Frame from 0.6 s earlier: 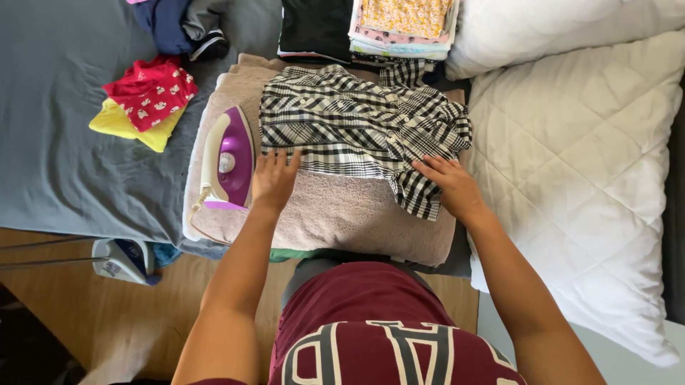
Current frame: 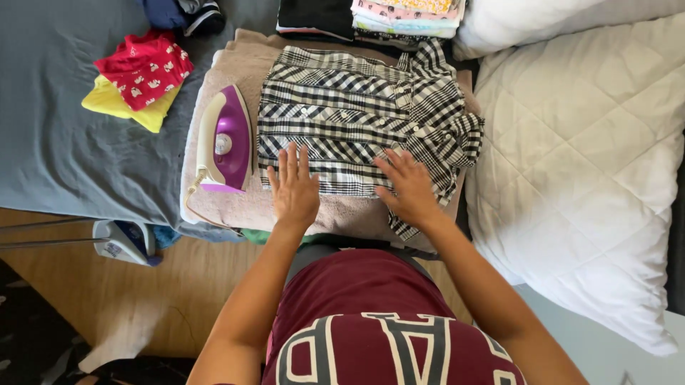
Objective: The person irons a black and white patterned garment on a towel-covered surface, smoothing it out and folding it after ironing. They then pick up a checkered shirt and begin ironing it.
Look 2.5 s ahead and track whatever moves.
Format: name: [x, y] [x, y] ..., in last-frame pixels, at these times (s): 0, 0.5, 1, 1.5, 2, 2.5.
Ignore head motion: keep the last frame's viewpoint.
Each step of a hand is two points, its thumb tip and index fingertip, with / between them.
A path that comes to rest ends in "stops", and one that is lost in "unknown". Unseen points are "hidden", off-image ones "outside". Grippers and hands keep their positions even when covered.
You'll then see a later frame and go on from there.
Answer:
purple and white iron: [225, 142] [225, 142] [231, 145] [297, 164] [305, 169] [326, 184]
black and white checkered shirt: [366, 123] [374, 129] [374, 129] [374, 129] [383, 126] [382, 123]
left hand: [314, 175]/[301, 150] [281, 147]/[257, 111] [233, 130]/[212, 114] [316, 175]/[318, 154] [319, 178]/[319, 154] [341, 190]/[348, 168]
right hand: [378, 190]/[375, 160] [351, 213]/[348, 178] [368, 197]/[361, 181] [396, 184]/[396, 159] [460, 165]/[479, 175] [469, 162]/[472, 163]

